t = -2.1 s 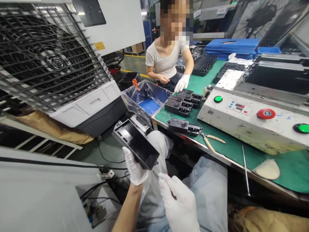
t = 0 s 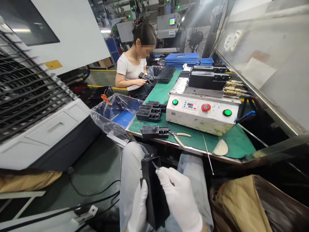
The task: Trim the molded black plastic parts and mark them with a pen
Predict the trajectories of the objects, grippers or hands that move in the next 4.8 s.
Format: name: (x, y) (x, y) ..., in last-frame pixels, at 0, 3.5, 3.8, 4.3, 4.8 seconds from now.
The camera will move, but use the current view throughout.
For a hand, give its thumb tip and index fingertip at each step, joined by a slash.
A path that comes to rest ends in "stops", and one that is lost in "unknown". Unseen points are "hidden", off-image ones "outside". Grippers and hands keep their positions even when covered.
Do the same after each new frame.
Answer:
black plastic housing: (154, 190) (152, 174) (153, 171) (144, 179) (154, 186)
beige trimming knife: (162, 173) (151, 191) (157, 197) (189, 137) (194, 139)
blue marker pen: (247, 117) (247, 117) (247, 117) (247, 117) (256, 116)
left hand: (141, 182)/(147, 177) (140, 165)/(146, 159) (143, 159)/(152, 158) (142, 171)/(154, 172) unknown
right hand: (162, 170)/(158, 181) (151, 190)/(164, 200) (154, 202)/(166, 215) (199, 134)/(201, 131) (250, 108)/(244, 120)

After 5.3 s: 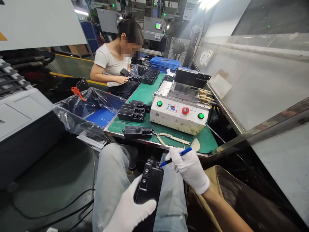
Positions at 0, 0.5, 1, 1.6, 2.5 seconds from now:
black plastic housing: (149, 192) (153, 195) (151, 196) (146, 197) (128, 162)
blue marker pen: (176, 157) (169, 156) (165, 164) (156, 174) (136, 212)
left hand: (153, 199)/(150, 179) (156, 207)/(153, 179) (152, 203)/(152, 176) (153, 198)/(152, 175) (131, 154)/(129, 150)
right hand: (169, 147)/(168, 160) (163, 146)/(161, 158) (157, 155)/(156, 168) (151, 166)/(149, 178) (139, 202)/(129, 203)

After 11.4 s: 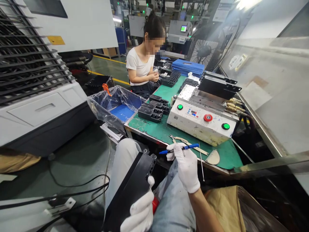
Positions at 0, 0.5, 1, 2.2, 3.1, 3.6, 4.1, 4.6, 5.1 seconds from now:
black plastic housing: hidden hidden hidden (158, 187) (151, 189) (152, 188) (151, 163) (151, 120) (153, 118)
blue marker pen: (179, 149) (171, 142) (193, 154) (185, 155) (177, 164) (171, 164) (194, 168) (221, 171) (263, 144)
right hand: (175, 144)/(168, 148) (168, 138)/(161, 144) (192, 148)/(183, 150) (179, 151)/(172, 154) (169, 161)/(164, 164) (164, 163)/(161, 166) (186, 164)/(180, 164) (217, 168)/(209, 166) (254, 137)/(246, 136)

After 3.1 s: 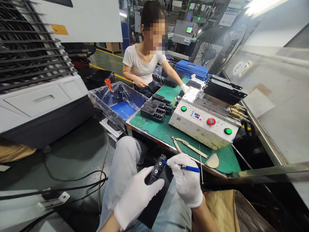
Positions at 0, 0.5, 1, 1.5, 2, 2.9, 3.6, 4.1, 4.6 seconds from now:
black plastic housing: (155, 190) (155, 189) (155, 164) (155, 119) (156, 117) (158, 119) (158, 119) hidden hidden
blue marker pen: (182, 166) (175, 167) (199, 172) (223, 176) (266, 152) (243, 139) (246, 141) stops
black plastic housing: (225, 93) (225, 93) (225, 93) (225, 93) (225, 93) (225, 93) (225, 93) (228, 96) (168, 102)
black plastic housing: (226, 83) (226, 83) (226, 83) (226, 83) (226, 83) (226, 83) (230, 78) (251, 58) (243, 29)
left hand: (162, 179)/(161, 175) (163, 177)/(163, 174) (163, 155)/(160, 156) (154, 126)/(155, 119) (149, 122)/(155, 114) (142, 137)/(147, 129) (219, 96)/(220, 84) (221, 96)/(224, 90) (159, 106)/(166, 100)
right hand: (174, 163)/(169, 165) (168, 164)/(164, 167) (190, 167)/(184, 167) (219, 172)/(210, 170) (257, 144)/(249, 143) (239, 139)/(234, 140) (241, 69)/(243, 69) (257, 51)/(265, 50) (250, 31)/(253, 38)

